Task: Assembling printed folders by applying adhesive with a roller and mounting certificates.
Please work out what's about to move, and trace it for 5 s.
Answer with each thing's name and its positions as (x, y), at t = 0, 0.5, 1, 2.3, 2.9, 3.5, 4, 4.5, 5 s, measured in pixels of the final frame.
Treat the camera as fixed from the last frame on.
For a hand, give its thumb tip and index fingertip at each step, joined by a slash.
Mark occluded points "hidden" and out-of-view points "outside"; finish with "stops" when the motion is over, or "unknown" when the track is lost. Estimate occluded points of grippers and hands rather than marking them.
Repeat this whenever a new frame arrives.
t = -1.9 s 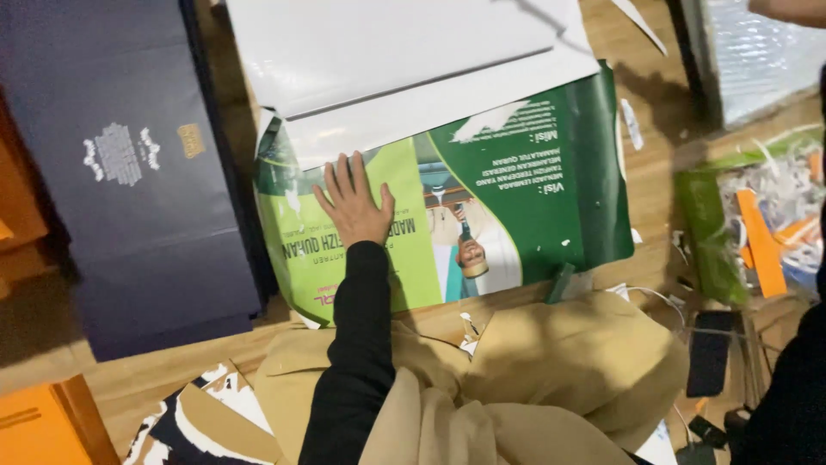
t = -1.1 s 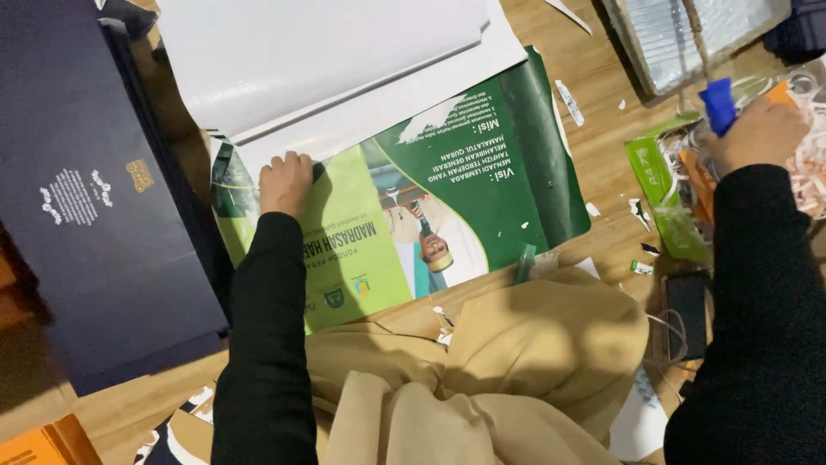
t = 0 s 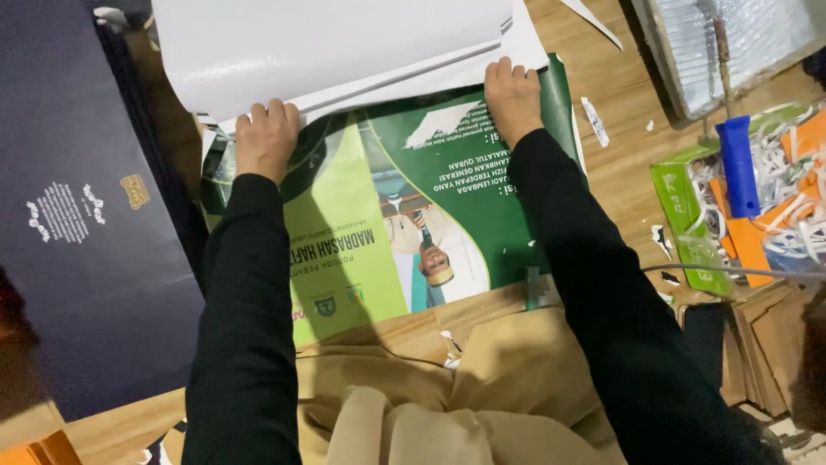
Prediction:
glossy white sheet: (329, 43) (323, 42) (320, 37) (333, 29) (327, 20) (382, 85) (417, 193) (416, 203) (411, 213)
stack of white sheets: (381, 80) (374, 77) (371, 83) (358, 76) (358, 76) (358, 76) (358, 76) hidden hidden
left hand: (275, 116)/(279, 121) (260, 122)/(267, 107) (280, 153)/(264, 117) (423, 260)/(405, 214) (182, 68)/(171, 60) (231, 167)/(223, 169) (297, 284)/(290, 286) (296, 290)/(292, 292) (317, 294)/(278, 282)
right hand: (507, 84)/(499, 79) (468, 80)/(466, 77) (466, 78)/(458, 78) outside/(499, 13) outside (549, 95)/(550, 99) (565, 207)/(569, 207) (561, 220)/(568, 216) (559, 227)/(564, 219)

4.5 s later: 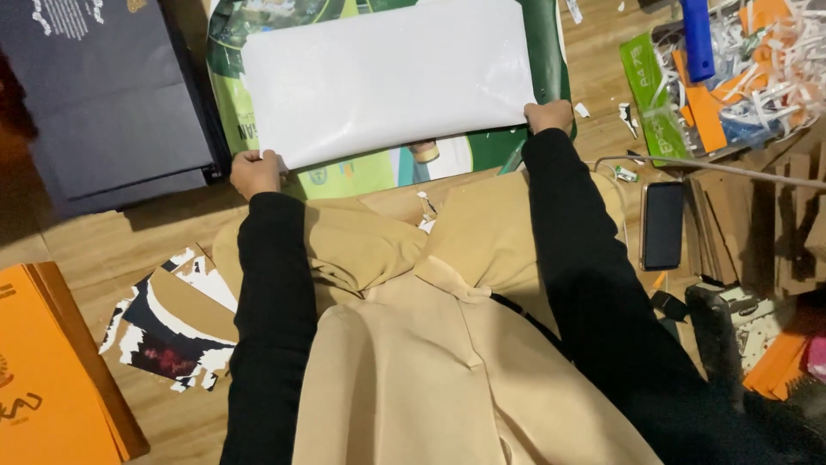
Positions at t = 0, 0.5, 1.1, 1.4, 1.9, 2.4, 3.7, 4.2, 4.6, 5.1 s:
glossy white sheet: (390, 80) (384, 89) (383, 89) (385, 93) (381, 95) (388, 89) (398, 105) (392, 101) (401, 58) (401, 58)
torn-faced cardboard piece: (181, 316) (181, 316) (181, 316) (181, 316) (181, 316) (181, 316) (189, 337) (170, 236) (323, 102) (326, 70)
left hand: (264, 158)/(261, 159) (286, 163)/(245, 142) (380, 153)/(383, 154) (380, 148)/(382, 151) (375, 156)/(380, 149) (383, 154)/(378, 131) (233, 339)/(185, 381) (181, 296)/(166, 289) (281, 138)/(289, 124) (294, 130)/(285, 107)
right hand: (533, 116)/(541, 113) (530, 119)/(536, 112) (531, 115)/(555, 102) (531, 104)/(534, 85) (522, 100)/(516, 84) (454, 158)/(436, 146) (429, 164)/(421, 153) (359, 167)/(349, 162) (351, 112)/(355, 110) (355, 73)/(355, 72)

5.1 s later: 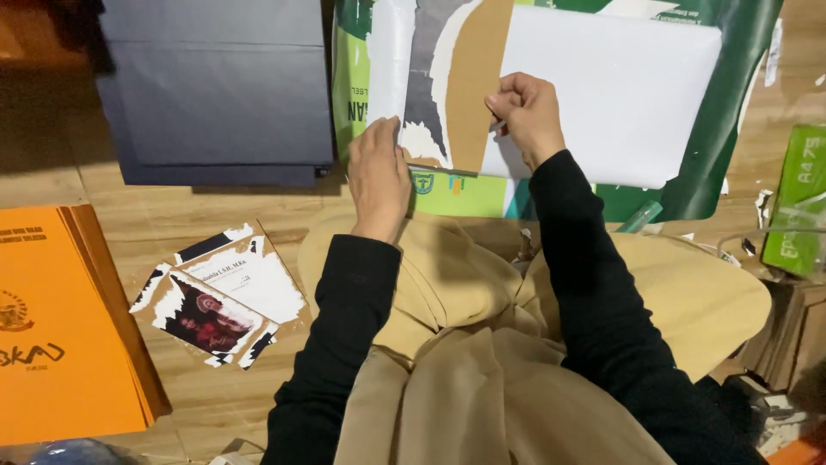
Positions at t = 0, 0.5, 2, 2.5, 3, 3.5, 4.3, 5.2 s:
torn-faced cardboard piece: (454, 80) (436, 82) (430, 88) (444, 92) (461, 113) (467, 104) (464, 95) (460, 103)
left hand: (396, 153)/(393, 120) (399, 160)/(391, 125) (397, 160)/(389, 131) (391, 163)/(394, 131) (389, 137)/(391, 131) (411, 150)/(407, 134) (410, 142)/(413, 134) (403, 155)/(412, 139)
right hand: (490, 100)/(491, 100) (470, 100)/(476, 96) (467, 98)/(477, 84) (474, 111)/(482, 96) (471, 162)/(476, 168) (538, 150)/(549, 114) (494, 130)/(500, 112) (491, 136)/(499, 111)

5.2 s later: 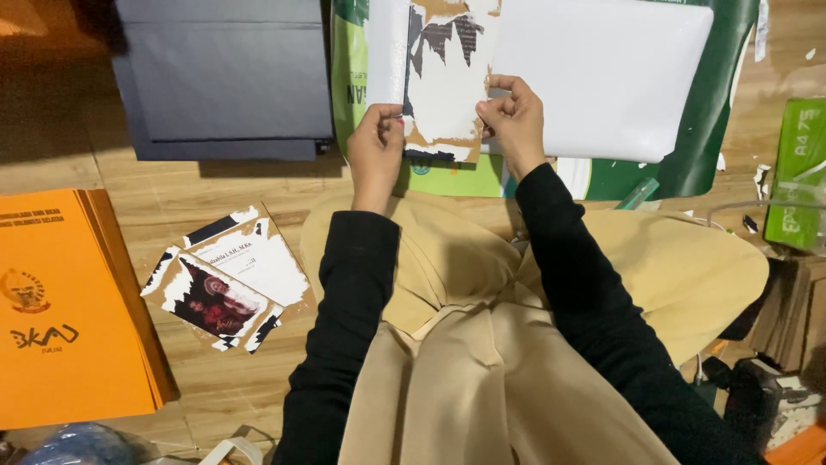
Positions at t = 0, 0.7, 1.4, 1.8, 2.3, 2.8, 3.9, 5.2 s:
torn-faced cardboard piece: (448, 75) (427, 71) (421, 71) (418, 72) (419, 74) (420, 74) (424, 75) (424, 82)
left hand: (395, 129)/(402, 113) (380, 131)/(382, 103) (372, 131)/(378, 106) (371, 134)/(376, 108) (361, 140)/(337, 82) (362, 149)/(344, 87) (373, 152)/(381, 108) (371, 151)/(382, 108)
right hand: (481, 108)/(488, 83) (459, 97)/(469, 75) (454, 92)/(464, 69) (454, 92)/(464, 65) stops

